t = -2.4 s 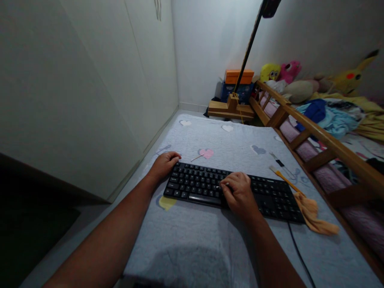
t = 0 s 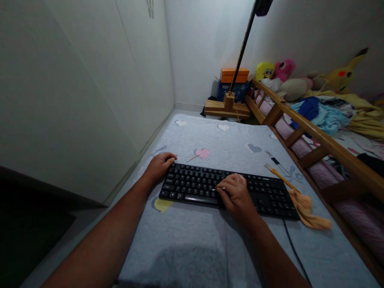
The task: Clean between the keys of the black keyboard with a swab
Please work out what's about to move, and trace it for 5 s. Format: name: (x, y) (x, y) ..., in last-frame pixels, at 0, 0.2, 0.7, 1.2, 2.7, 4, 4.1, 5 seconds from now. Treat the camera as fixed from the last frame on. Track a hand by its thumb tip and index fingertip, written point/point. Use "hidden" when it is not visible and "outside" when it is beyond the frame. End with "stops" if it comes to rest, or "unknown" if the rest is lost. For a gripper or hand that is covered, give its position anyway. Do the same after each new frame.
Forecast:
right hand: (218, 188)/(216, 193) (219, 188)/(216, 192) (223, 185)/(219, 187) (222, 185)/(218, 188) (225, 188)/(222, 192) (225, 187)/(223, 191) stops

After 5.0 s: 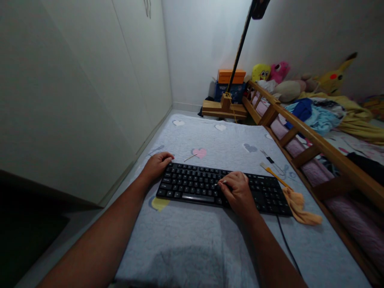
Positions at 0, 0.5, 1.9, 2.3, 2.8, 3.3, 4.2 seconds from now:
right hand: (220, 183)/(219, 187) (224, 182)/(223, 186) (226, 182)/(224, 186) (225, 185)/(226, 192) (221, 184)/(219, 187) (221, 185)/(218, 188) (227, 186)/(225, 192)

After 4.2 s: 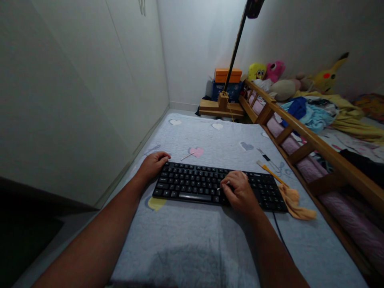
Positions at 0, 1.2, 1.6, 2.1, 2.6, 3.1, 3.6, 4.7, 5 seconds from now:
white cotton swab: (223, 186) (229, 183) (225, 183) (231, 183) (230, 184) (229, 186) (224, 187) (230, 187) (226, 187)
right hand: (223, 184)/(221, 189) (229, 183)/(226, 184) (226, 182)/(222, 184) (231, 182)/(227, 185) (230, 183)/(227, 186) (228, 185)/(226, 190) (225, 187)/(221, 191) (229, 185)/(227, 190) (226, 186)/(223, 190)

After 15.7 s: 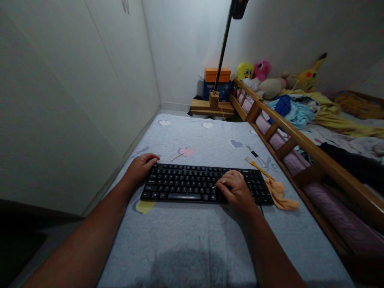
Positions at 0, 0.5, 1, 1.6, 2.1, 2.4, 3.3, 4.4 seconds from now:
white cotton swab: (218, 185) (224, 186) (220, 185) (220, 181) (223, 181) (224, 185) (228, 181) (226, 186)
right hand: (218, 183)/(216, 188) (225, 184)/(223, 188) (219, 183)/(217, 188) (220, 180)/(218, 183) (224, 180)/(221, 183) (224, 182)/(223, 188) (229, 179)/(227, 183) (226, 184)/(224, 189)

